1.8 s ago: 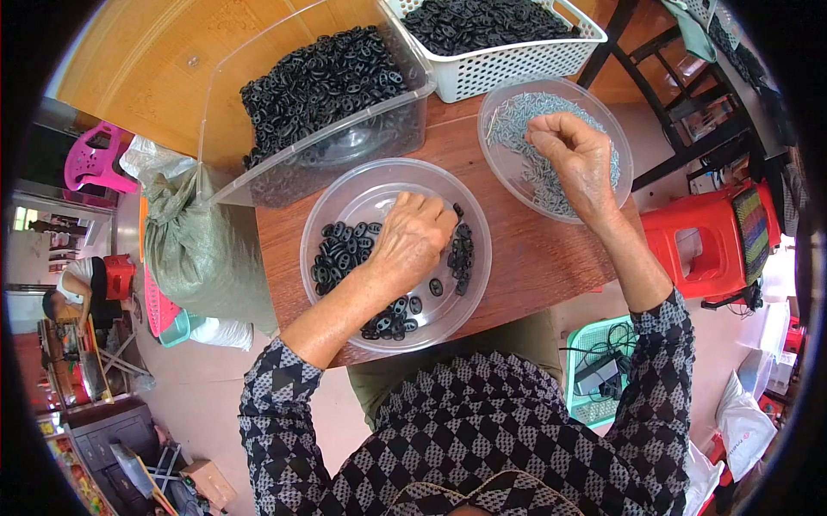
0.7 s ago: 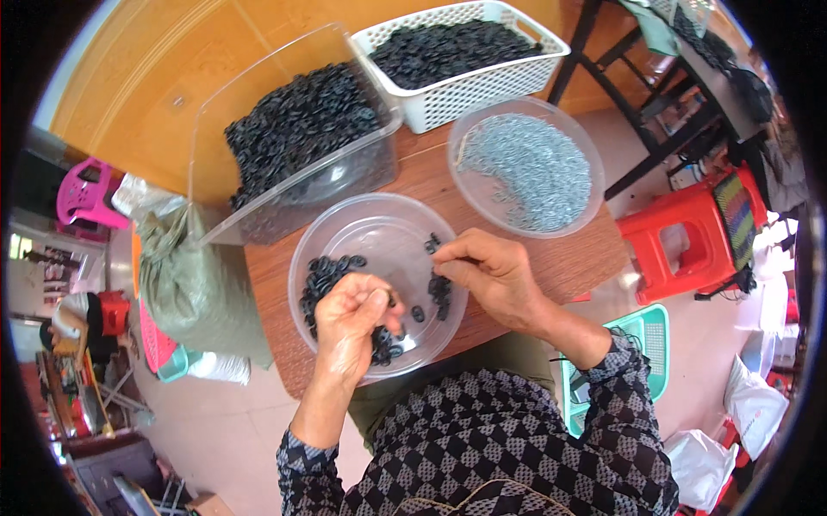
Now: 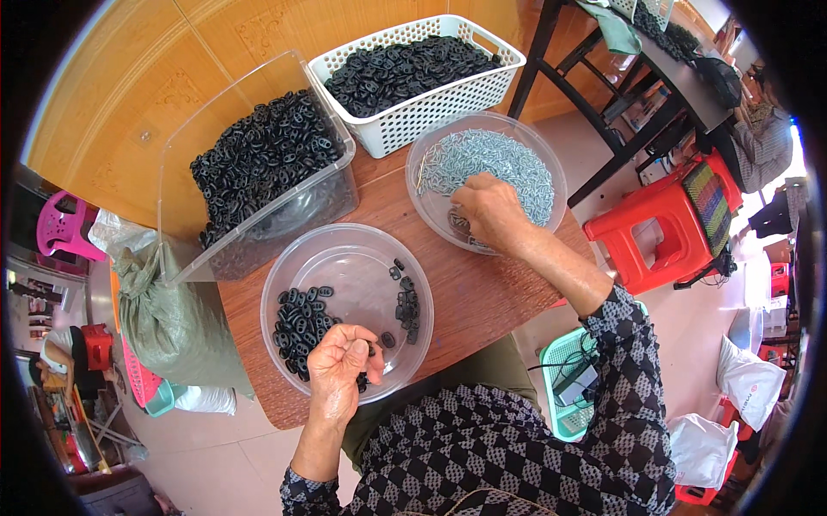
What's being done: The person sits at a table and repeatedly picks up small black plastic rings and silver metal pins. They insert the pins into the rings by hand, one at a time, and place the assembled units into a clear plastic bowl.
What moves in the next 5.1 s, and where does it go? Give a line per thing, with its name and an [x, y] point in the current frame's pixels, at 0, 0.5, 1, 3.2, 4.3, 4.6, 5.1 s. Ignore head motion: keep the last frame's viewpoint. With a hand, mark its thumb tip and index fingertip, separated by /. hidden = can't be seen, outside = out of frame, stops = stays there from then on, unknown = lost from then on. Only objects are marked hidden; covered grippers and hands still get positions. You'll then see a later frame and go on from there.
left hand: [366, 341]/[370, 339] [378, 348]/[376, 338] [376, 350]/[375, 340] [363, 353]/[368, 353] [359, 350]/[356, 332] stops
right hand: [467, 210]/[461, 203] [462, 209]/[459, 205] [455, 216]/[458, 212] [381, 359]/[379, 352] [378, 344]/[375, 342] stops

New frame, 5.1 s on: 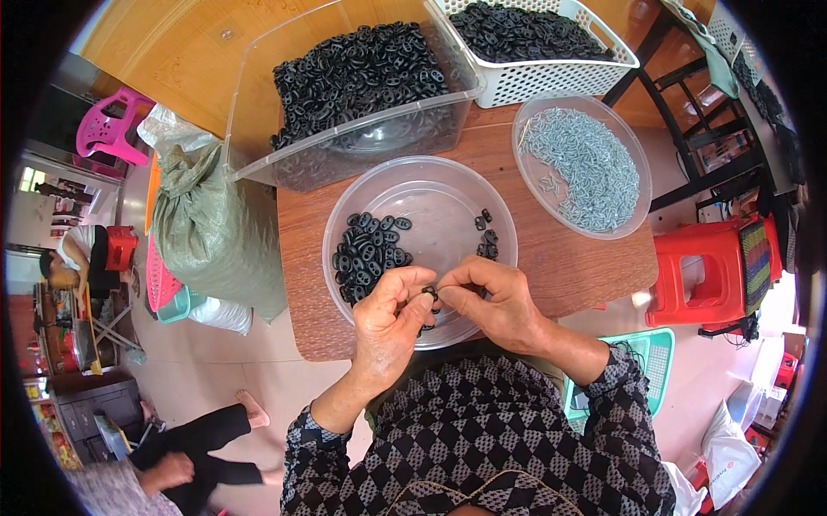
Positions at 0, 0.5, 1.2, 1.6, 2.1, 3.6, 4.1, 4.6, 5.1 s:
black oval plastic ring: hidden hidden [455, 289] [455, 289] [447, 272] [432, 274] stops
small black plastic insert: [429, 293] [429, 297] [407, 275] [403, 274] [412, 273] [419, 286] [420, 285] [424, 284] hidden
silver metal pin: [437, 288] [428, 281] [416, 272] [410, 271] [420, 270] hidden hidden hidden hidden
left hand: [430, 296]/[430, 273] [430, 300]/[431, 279] [407, 275]/[404, 251] [400, 276]/[401, 257] [412, 278]/[414, 263] [418, 287]/[414, 269] [419, 287]/[414, 265] [424, 288]/[418, 265] [427, 286]/[423, 265]
right hand: [448, 293]/[446, 292] [443, 298]/[447, 295] [456, 251]/[459, 245] [462, 292]/[457, 287] [455, 275]/[456, 264] [442, 273]/[432, 266] [440, 281]/[429, 269] [442, 278]/[437, 269] [443, 283]/[441, 273]

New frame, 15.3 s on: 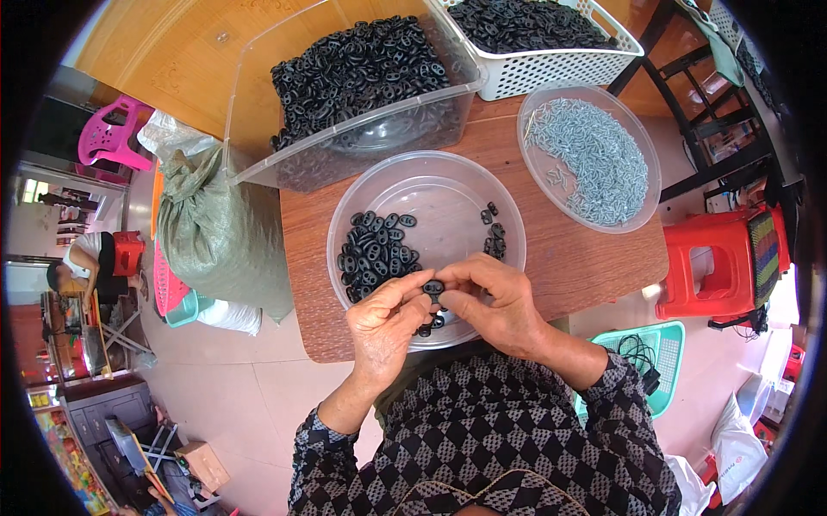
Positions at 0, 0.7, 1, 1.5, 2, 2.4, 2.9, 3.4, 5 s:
black oval plastic ring: [434, 288] [435, 290] [436, 285] [436, 289] [436, 288] [433, 296] [427, 291] [433, 293] [518, 204]
left hand: [424, 299]/[428, 272] [428, 299]/[428, 274] [429, 298]/[428, 271] [434, 299]/[430, 273] [431, 298]/[427, 273] [425, 305]/[421, 285] [416, 292]/[411, 267] [423, 309]/[416, 282] unknown
right hand: [448, 298]/[445, 278] [443, 305]/[443, 280] [443, 302]/[445, 278] [444, 303]/[448, 280] [443, 301]/[446, 277] [441, 306]/[442, 287] [434, 309]/[431, 276] [439, 306]/[440, 280] [528, 207]/[524, 200]

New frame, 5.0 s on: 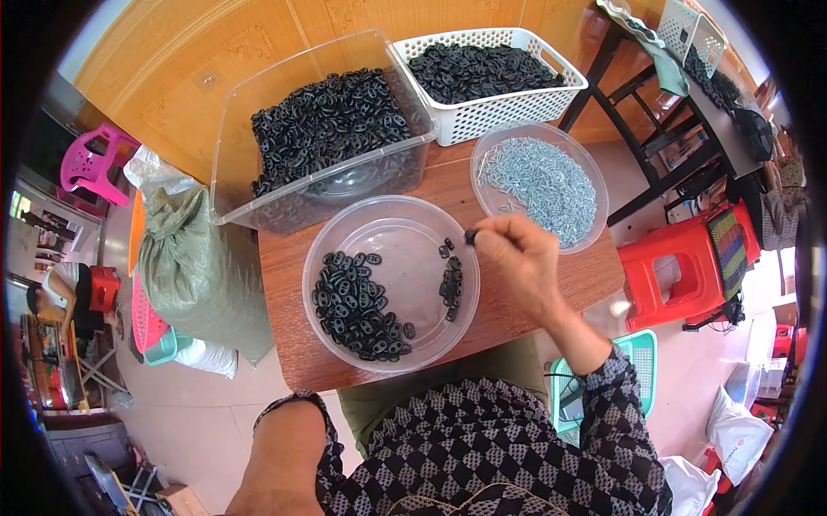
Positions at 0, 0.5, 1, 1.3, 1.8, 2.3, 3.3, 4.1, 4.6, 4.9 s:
small black plastic insert: hidden hidden hidden hidden [432, 281] [434, 277] [434, 304] [424, 314] stops
right hand: [481, 238]/[477, 233] [509, 59]/[516, 49] [500, 197]/[498, 191] [491, 230]/[488, 222] [499, 240]/[496, 231] [493, 253]/[490, 245] [443, 306]/[441, 300] [521, 219]/[524, 217] [516, 216]/[517, 214] [525, 212]/[523, 211]

